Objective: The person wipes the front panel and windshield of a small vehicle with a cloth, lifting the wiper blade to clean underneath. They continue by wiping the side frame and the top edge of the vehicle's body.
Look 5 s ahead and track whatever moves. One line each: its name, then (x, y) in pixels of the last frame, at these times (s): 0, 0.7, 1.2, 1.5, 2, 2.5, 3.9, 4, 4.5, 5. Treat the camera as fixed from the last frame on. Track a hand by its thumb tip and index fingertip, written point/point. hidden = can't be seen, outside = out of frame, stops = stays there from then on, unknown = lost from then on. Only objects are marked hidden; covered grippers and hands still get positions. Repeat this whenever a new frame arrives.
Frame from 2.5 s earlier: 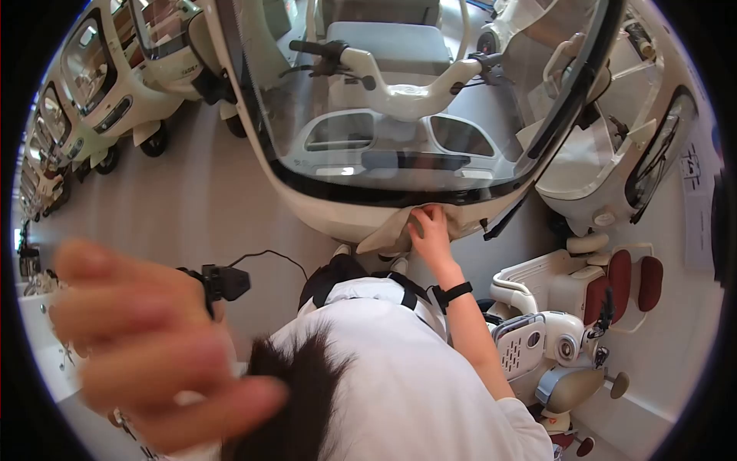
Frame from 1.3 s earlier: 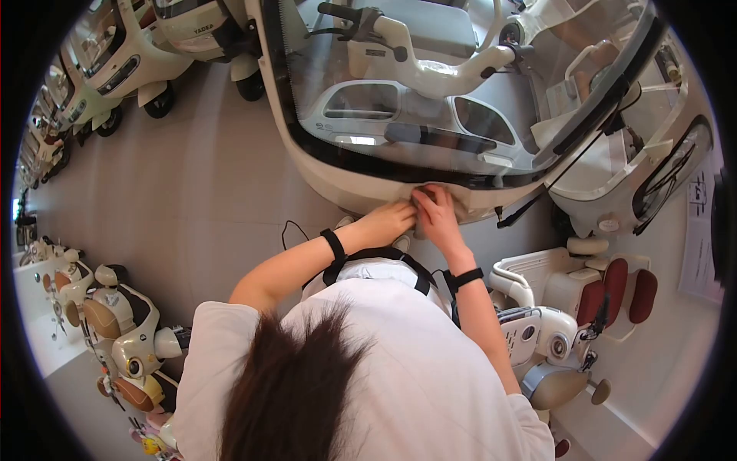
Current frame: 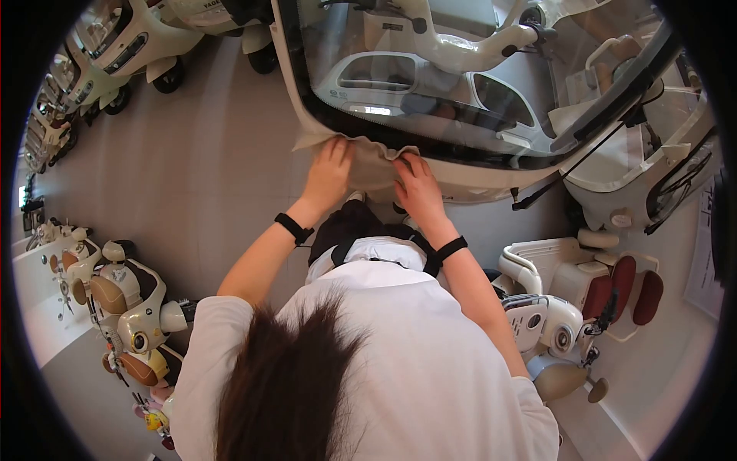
beige cleaning cloth: (368, 161) (396, 126) (365, 140) (309, 91) (286, 67) (295, 104) (299, 115) (301, 116) (360, 149) (402, 160)
left hand: (344, 170)/(350, 144) (356, 120)/(365, 106) (344, 138)/(345, 125) (292, 100)/(286, 82) (271, 73)/(261, 55) (282, 103)/(277, 88) (285, 111)/(278, 94) (287, 113)/(283, 94) (324, 154)/(342, 147) (349, 164)/(375, 157)
right hand: (401, 183)/(395, 161) (432, 135)/(436, 121) (387, 170)/(375, 150) (327, 124)/(314, 101) (293, 102)/(280, 77) (302, 139)/(288, 115) (315, 154)/(302, 128) (321, 159)/(309, 131) (375, 175)/(384, 156) (401, 172)/(435, 177)

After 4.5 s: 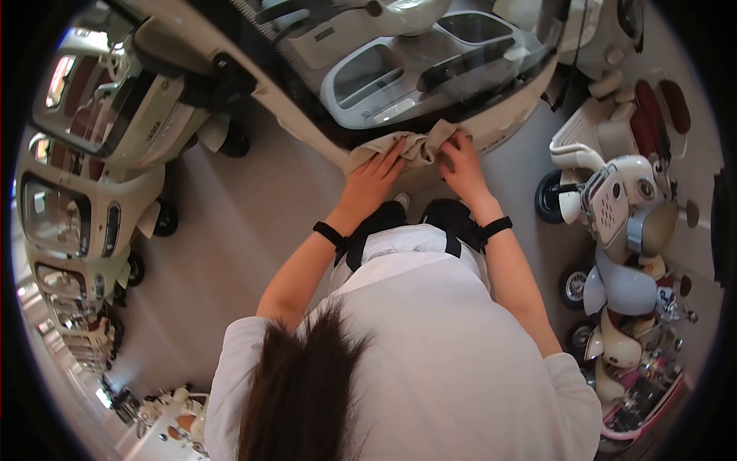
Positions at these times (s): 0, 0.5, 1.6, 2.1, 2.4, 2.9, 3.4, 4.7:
beige cleaning cloth: (415, 150) (455, 134) (554, 74) (553, 77) (540, 92) (527, 108) (520, 110) (457, 142)
left hand: (387, 176)/(399, 159) (417, 169)/(436, 147) (526, 116)/(531, 102) (528, 117)/(534, 99) (515, 123)/(520, 106) (519, 126)/(526, 108) (498, 136)/(512, 114) (427, 161)/(428, 149)
right hand: (442, 162)/(439, 141) (458, 145)/(486, 129) (548, 68)/(562, 59) (550, 73)/(555, 63) (529, 92)/(532, 83) (524, 118)/(532, 112) (514, 121)/(530, 110) (489, 137)/(492, 116)

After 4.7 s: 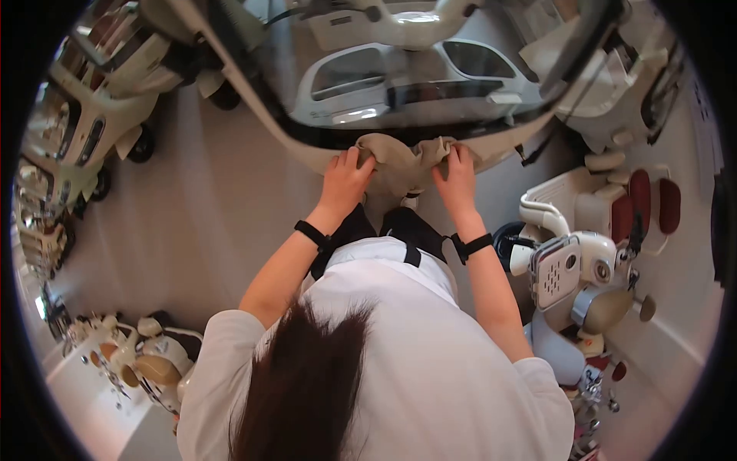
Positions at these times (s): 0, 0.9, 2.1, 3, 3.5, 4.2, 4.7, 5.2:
beige cleaning cloth: (402, 164) (378, 161) (340, 154) (274, 124) (255, 108) (260, 118) (251, 116) (268, 113)
left hand: (365, 173)/(370, 162) (338, 181)/(344, 157) (301, 171)/(306, 153) (264, 125)/(256, 108) (242, 99)/(222, 82) (265, 107)/(247, 80) (243, 99)/(218, 73) (285, 108)/(262, 86)
right hand: (438, 169)/(448, 150) (429, 162)/(430, 148) (366, 193)/(366, 175) (302, 177)/(296, 152) (287, 158)/(279, 130) (295, 165)/(286, 140) (292, 167)/(285, 138) (296, 167)/(290, 141)

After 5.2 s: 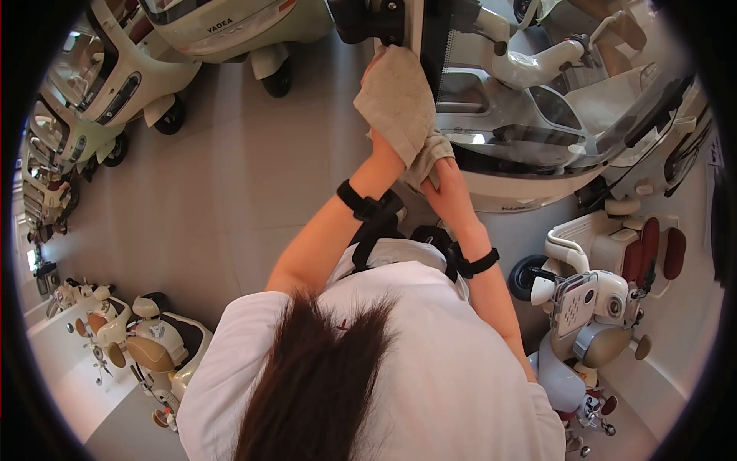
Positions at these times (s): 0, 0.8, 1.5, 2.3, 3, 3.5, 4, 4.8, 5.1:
beige cleaning cloth: (404, 113) (396, 124) (389, 137) (402, 132) (499, 190) (499, 195) (529, 197) (556, 201) (563, 199)
left hand: (421, 114)/(397, 82) (413, 114)/(405, 84) (402, 108)/(386, 97) (403, 139)/(402, 126) (458, 198)/(473, 186) (452, 207)/(459, 195) (493, 213)/(505, 200) (538, 213)/(547, 203) (551, 210)/(561, 200)
right hand: (426, 178)/(428, 149) (424, 165)/(423, 138) (428, 189)/(424, 170) (439, 197)/(439, 179) (506, 202)/(514, 194) (506, 215)/(515, 202) (532, 212)/(539, 202) (546, 209)/(556, 203) (553, 207)/(560, 200)

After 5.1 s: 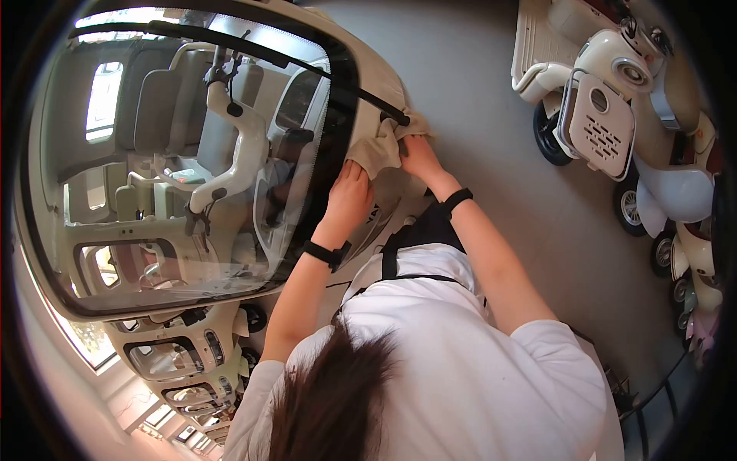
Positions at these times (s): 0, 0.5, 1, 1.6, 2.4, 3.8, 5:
beige cleaning cloth: (382, 146) (379, 144) (380, 150) (377, 151) (365, 131) (378, 163) (347, 210)
left hand: (369, 191)/(366, 170) (367, 193)/(360, 171) (368, 197)/(360, 174) (365, 205)/(357, 181) (366, 208)/(356, 181) (366, 210)/(359, 188) (342, 254)/(335, 244)
right hand: (397, 154)/(398, 133) (389, 159)/(391, 139) (386, 159)/(389, 136) (376, 167)/(380, 156) (356, 142)/(358, 136) (392, 160)/(400, 150) (369, 201)/(365, 192)

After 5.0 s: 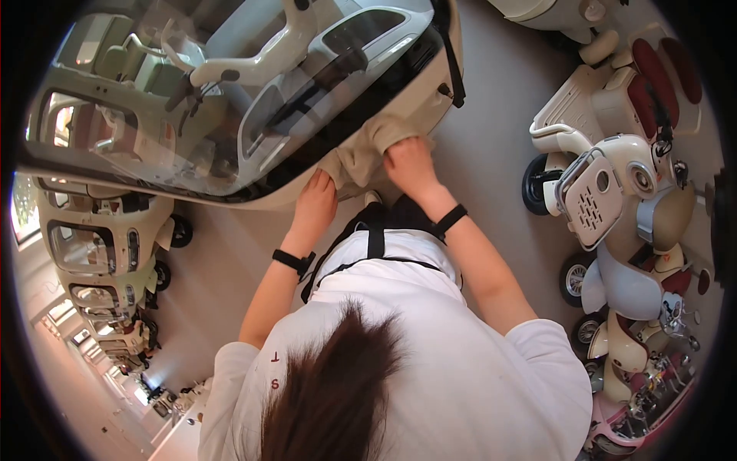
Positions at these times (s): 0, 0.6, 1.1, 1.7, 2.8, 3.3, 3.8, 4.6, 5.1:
beige cleaning cloth: (363, 152) (331, 176) (340, 172) (346, 161) (400, 130) (410, 125) (416, 122) (427, 128) (438, 111)
left hand: (335, 194)/(332, 181) (307, 216)/(303, 204) (315, 213)/(311, 201) (318, 209)/(313, 196) (361, 177)/(363, 156) (379, 160)/(384, 139) (389, 152)/(394, 130) (398, 155)/(409, 134) (401, 157)/(408, 139)
right hand: (391, 155)/(390, 144) (364, 172)/(357, 159) (369, 167)/(364, 152) (378, 153)/(377, 139) (419, 117)/(444, 100) (427, 122)/(443, 115) (438, 123)/(443, 117) (449, 109)/(445, 115) (450, 101)/(449, 83)

